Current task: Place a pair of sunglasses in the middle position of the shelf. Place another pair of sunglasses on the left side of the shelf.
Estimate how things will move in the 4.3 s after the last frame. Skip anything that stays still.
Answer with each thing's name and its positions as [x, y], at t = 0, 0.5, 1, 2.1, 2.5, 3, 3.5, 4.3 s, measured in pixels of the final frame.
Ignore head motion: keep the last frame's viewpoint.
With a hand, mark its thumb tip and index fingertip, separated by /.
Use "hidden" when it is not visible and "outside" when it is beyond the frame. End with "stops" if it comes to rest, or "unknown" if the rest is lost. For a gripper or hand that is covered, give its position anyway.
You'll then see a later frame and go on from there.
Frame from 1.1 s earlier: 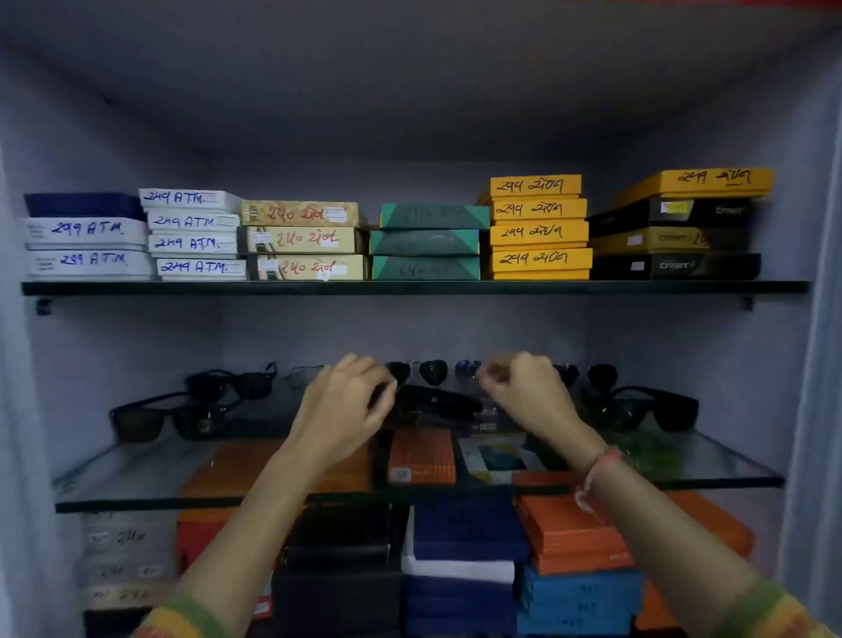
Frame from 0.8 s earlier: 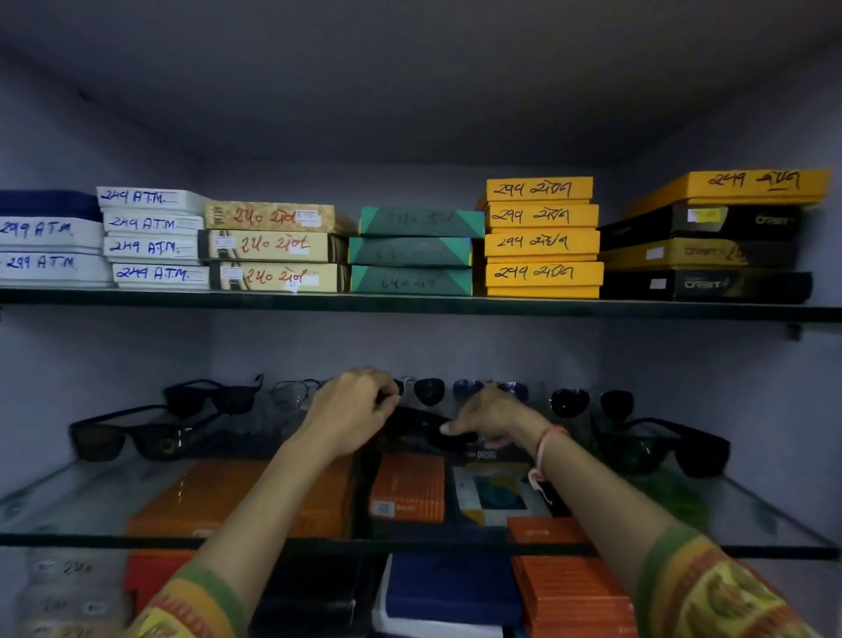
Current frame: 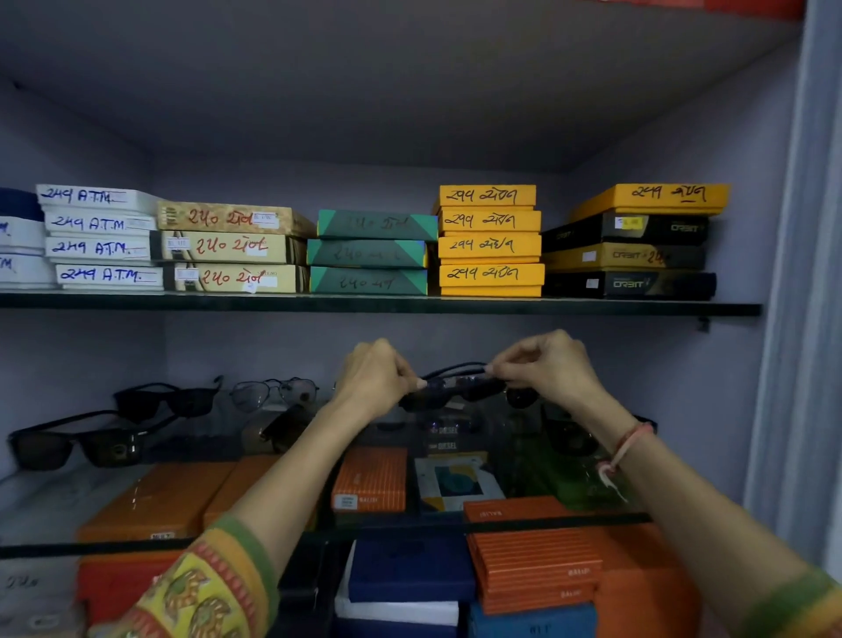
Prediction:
black sunglasses: [453, 391] [473, 427] [465, 432] [456, 434] stops
brown-tinted sunglasses: hidden [346, 423] [346, 423] [337, 417] [347, 405] [351, 433] [356, 434] [304, 435]
dark brown sunglasses: [283, 429] [283, 429] [283, 429] [283, 429] [283, 429] [283, 429] [283, 429] [247, 411]
left hand: [427, 379]/[414, 381] [421, 400]/[415, 413] [421, 389]/[401, 414] [316, 385]/[314, 381] [317, 379]/[298, 387] [311, 415]/[296, 419] [322, 392]/[291, 407] [214, 410]/[205, 396]
right hand: [488, 366]/[495, 368] [504, 405]/[530, 402] [506, 381]/[515, 377] [362, 389]/[373, 377] [381, 377]/[401, 374] [408, 404]/[417, 398] [400, 402]/[418, 395] [241, 397]/[253, 402]

